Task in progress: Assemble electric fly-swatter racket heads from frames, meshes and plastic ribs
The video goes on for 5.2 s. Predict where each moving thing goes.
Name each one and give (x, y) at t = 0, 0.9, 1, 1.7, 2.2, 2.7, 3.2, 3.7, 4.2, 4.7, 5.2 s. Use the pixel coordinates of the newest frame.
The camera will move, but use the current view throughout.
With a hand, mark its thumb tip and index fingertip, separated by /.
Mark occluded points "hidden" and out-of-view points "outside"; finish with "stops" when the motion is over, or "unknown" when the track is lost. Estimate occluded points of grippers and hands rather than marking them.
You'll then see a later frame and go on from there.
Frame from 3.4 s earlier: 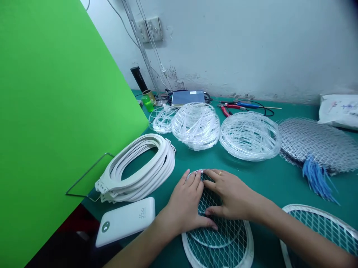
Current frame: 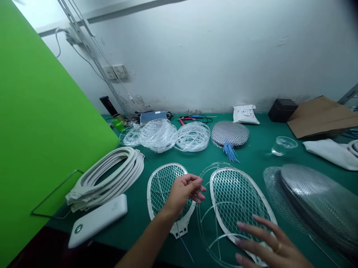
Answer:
clear plastic rib insert: (230, 217) (249, 209) (248, 208) (246, 206) (246, 205) (248, 204) (247, 205) (247, 205) (248, 205) (247, 204) (244, 177)
left hand: (203, 179)/(204, 182) (218, 181)/(216, 171) (219, 180)/(218, 171) (218, 182)/(218, 173) (219, 182)/(219, 174) (219, 181)/(219, 172) (218, 180)/(219, 173) (220, 180)/(220, 173) (219, 179)/(220, 175) (221, 174)/(220, 169) (204, 160)/(205, 157)

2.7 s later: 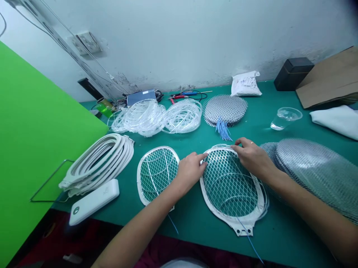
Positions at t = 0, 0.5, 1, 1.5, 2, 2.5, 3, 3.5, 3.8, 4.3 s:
clear plastic rib insert: (234, 183) (233, 183) (233, 183) (234, 184) (233, 183) (229, 159) (229, 149) (236, 185) (233, 187) (224, 182)
left hand: (206, 163)/(207, 154) (206, 162)/(207, 155) (207, 162)/(208, 154) (207, 161)/(209, 156) (208, 156)/(208, 150) (183, 144)/(188, 140) (207, 182)/(211, 162) (209, 148)/(213, 151) (209, 151)/(214, 155) (205, 150)/(205, 147)
right hand: (240, 150)/(231, 149) (238, 150)/(231, 149) (239, 151)/(233, 151) (237, 152)/(233, 153) (234, 148)/(232, 147) (262, 130)/(259, 127) (253, 169)/(256, 166) (251, 149)/(249, 129) (232, 145)/(228, 140) (227, 145)/(225, 144)

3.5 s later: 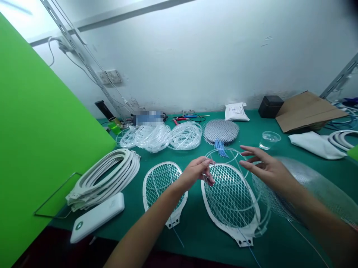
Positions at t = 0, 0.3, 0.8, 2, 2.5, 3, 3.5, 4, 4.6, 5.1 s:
clear plastic rib insert: (235, 190) (234, 196) (226, 192) (229, 191) (229, 189) (237, 153) (223, 194) (234, 199) stops
left hand: (212, 159)/(215, 163) (212, 163)/(215, 168) (208, 163)/(207, 161) (207, 168)/(207, 164) (208, 166)/(207, 163) (259, 189)/(228, 136) (202, 159)/(207, 158) (207, 172)/(209, 164) (207, 169)/(211, 165) (206, 171)/(211, 166)
right hand: (244, 160)/(242, 146) (230, 159)/(226, 156) (226, 159)/(224, 159) (231, 159)/(225, 158) (230, 158)/(225, 158) (247, 133)/(248, 127) (228, 157)/(223, 151) (230, 162)/(221, 160) (233, 164)/(221, 162) (233, 165)/(221, 161)

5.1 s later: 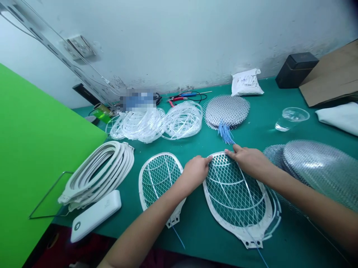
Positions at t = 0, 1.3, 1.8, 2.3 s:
clear plastic rib insert: (240, 194) (237, 196) (234, 190) (232, 189)
left hand: (207, 164)/(213, 157) (207, 164)/(213, 158) (239, 238)/(236, 237) (242, 255)/(250, 241)
right hand: (239, 155)/(225, 150) (230, 156)/(223, 154) (261, 235)/(246, 219) (254, 230)/(243, 226)

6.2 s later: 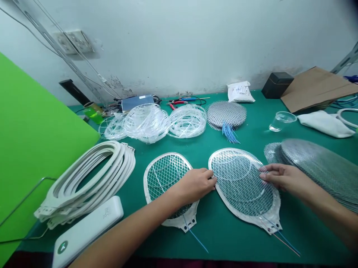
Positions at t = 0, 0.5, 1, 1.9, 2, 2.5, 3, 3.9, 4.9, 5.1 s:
left hand: (213, 186)/(218, 182) (211, 185)/(217, 180) (211, 185)/(216, 181) (211, 183)/(216, 180) (211, 183)/(216, 180) (210, 183)/(215, 181) (210, 184)/(217, 180) (211, 185)/(219, 181) (208, 185)/(225, 179) (209, 184)/(225, 179)

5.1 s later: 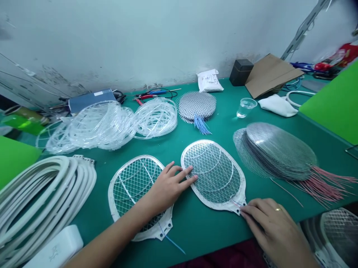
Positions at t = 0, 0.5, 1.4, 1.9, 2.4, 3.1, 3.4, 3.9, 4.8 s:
fine metal mesh with red wire: (213, 173) (212, 174) (222, 168) (237, 165) (235, 175) (215, 176) (217, 176) stops
right hand: (245, 214)/(239, 212) (247, 210)/(248, 217) (243, 203)/(247, 204) (236, 197)/(245, 195) (288, 183)/(271, 185) (223, 159)/(229, 161) (224, 160)/(229, 163) (224, 161)/(229, 165) (227, 158)/(230, 165)

